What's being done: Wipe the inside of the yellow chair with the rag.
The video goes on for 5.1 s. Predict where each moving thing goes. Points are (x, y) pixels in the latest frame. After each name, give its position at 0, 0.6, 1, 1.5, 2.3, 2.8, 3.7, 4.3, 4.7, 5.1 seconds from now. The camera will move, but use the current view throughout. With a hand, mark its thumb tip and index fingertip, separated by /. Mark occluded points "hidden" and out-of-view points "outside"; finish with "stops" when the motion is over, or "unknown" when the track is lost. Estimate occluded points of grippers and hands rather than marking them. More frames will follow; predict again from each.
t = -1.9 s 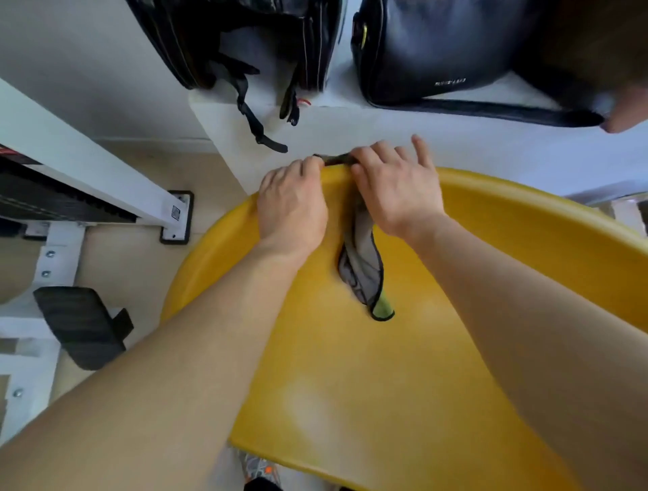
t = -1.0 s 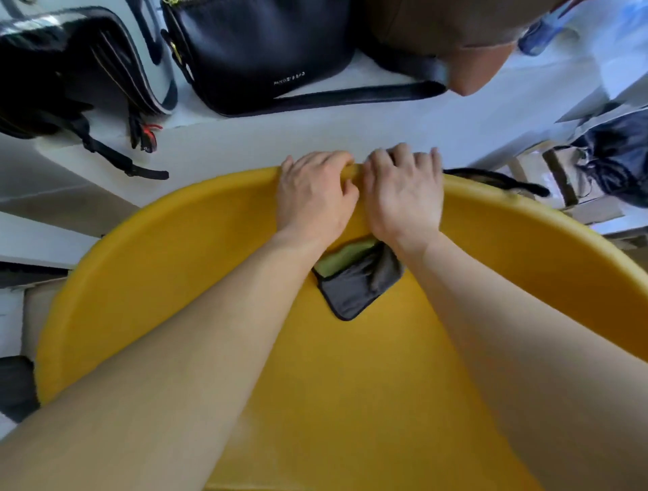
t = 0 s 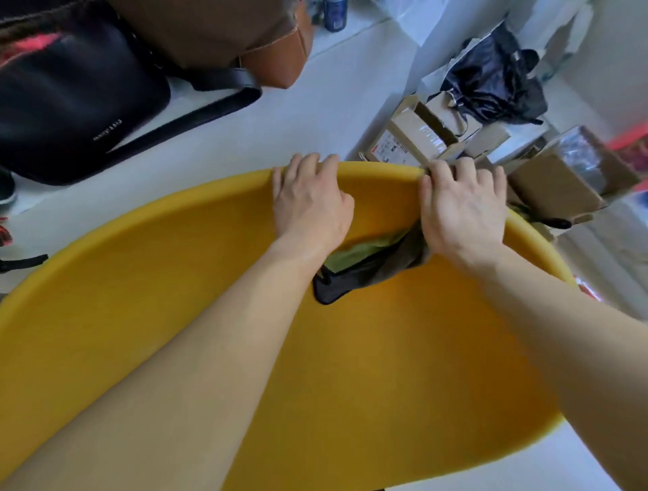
green and grey rag: (395, 253) (456, 280) (507, 327) (479, 398) (406, 394) (351, 415) (251, 461) (262, 466) outside outside
left hand: (337, 186)/(330, 153) (428, 216)/(446, 166) (488, 253)/(522, 207) (516, 296)/(558, 245) (416, 450)/(417, 424) (325, 474)/(319, 468) outside outside outside outside
right hand: (427, 175)/(435, 172) (481, 198)/(487, 192) (535, 304)/(579, 277) (528, 414)/(551, 408) (439, 452)/(453, 458) (359, 462)/(369, 476) (246, 490)/outside outside outside outside/(277, 483)

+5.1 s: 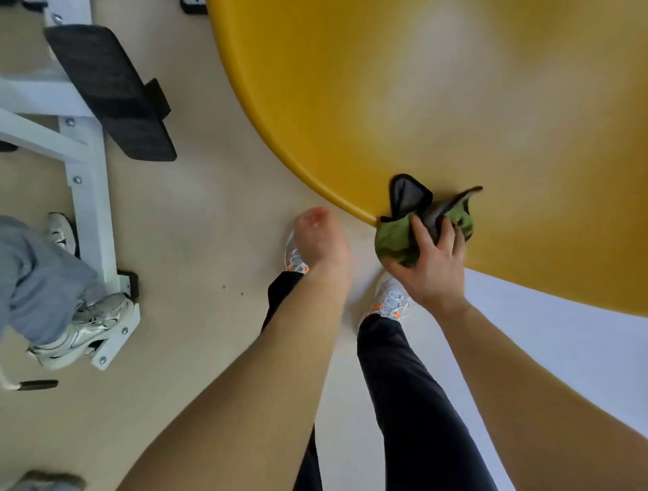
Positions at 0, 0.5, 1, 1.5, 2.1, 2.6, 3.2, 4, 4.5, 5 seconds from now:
green and grey rag: (420, 223) (381, 189) (360, 179) (299, 143) (255, 98) outside (245, 84) outside outside outside
left hand: (327, 218)/(332, 218) (285, 162)/(320, 198) outside/(237, 16) (218, 19)/(232, 47) (210, 91)/(232, 110) outside (229, 114)/(232, 114) (190, 9)/(209, 38) outside outside
right hand: (389, 256)/(422, 211) (363, 223)/(370, 186) (344, 216)/(354, 178) (290, 184)/(303, 144) (233, 129)/(286, 81) (223, 42)/outside (247, 123)/(257, 79) (210, 48)/outside outside outside

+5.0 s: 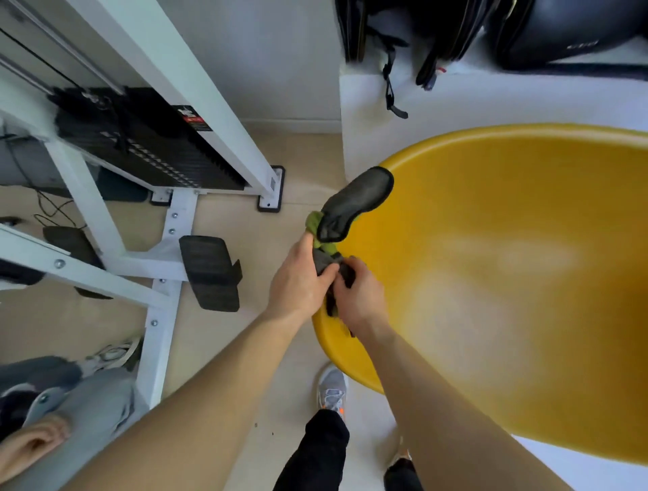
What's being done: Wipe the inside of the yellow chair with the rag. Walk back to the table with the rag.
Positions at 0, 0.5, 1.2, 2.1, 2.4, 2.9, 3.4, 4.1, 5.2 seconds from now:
green and grey rag: (336, 235) (426, 385) hidden hidden hidden hidden hidden hidden hidden
left hand: (337, 263)/(317, 236) (411, 357)/(405, 318) unknown
right hand: (338, 273)/(337, 263) (465, 373)/(449, 318) unknown

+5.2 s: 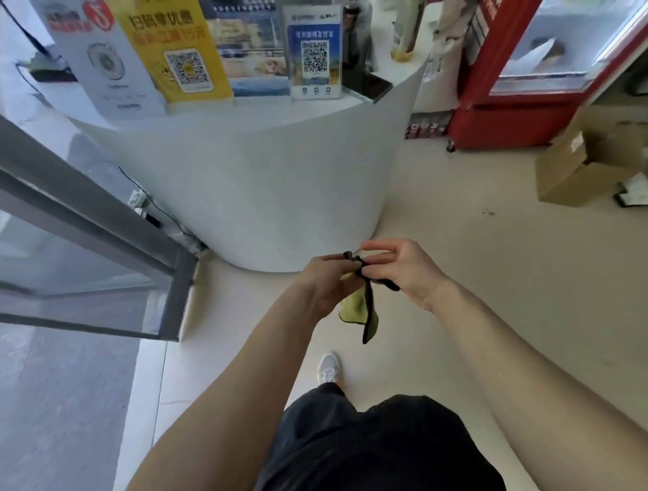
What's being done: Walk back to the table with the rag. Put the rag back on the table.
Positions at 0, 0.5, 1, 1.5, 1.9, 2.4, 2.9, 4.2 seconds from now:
green and grey rag: (360, 299) (429, 203) (547, 151) (561, 113) (525, 95) (552, 56) (535, 45) outside
left hand: (358, 269)/(366, 263) (416, 198)/(411, 187) (493, 171)/(483, 184) (506, 113)/(508, 112) (464, 104)/(462, 99) (507, 86)/(512, 75) (509, 72)/(507, 69) outside
right hand: (363, 274)/(362, 249) (442, 170)/(435, 156) (590, 88)/(572, 85) (590, 66)/(579, 63) (559, 74)/(556, 65) (559, 20)/(562, 5) (536, 4)/outside outside

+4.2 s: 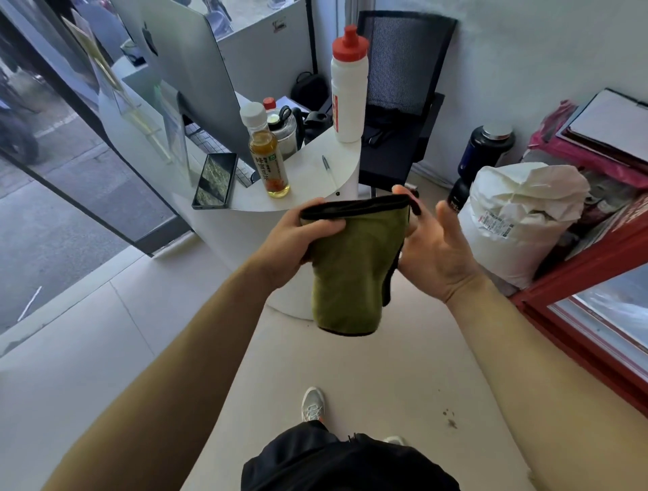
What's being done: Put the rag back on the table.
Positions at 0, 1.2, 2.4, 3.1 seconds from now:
green and grey rag: (354, 261) (349, 296) (336, 201) (335, 165)
small grey pen: (327, 165) (327, 165) (335, 141) hidden
left hand: (346, 225)/(344, 218) (342, 300)/(328, 255) (332, 192)/(327, 189) (315, 161)/(305, 169)
right hand: (422, 204)/(383, 197) (352, 288)/(351, 256) (346, 143)/(353, 140) (348, 164)/(342, 145)

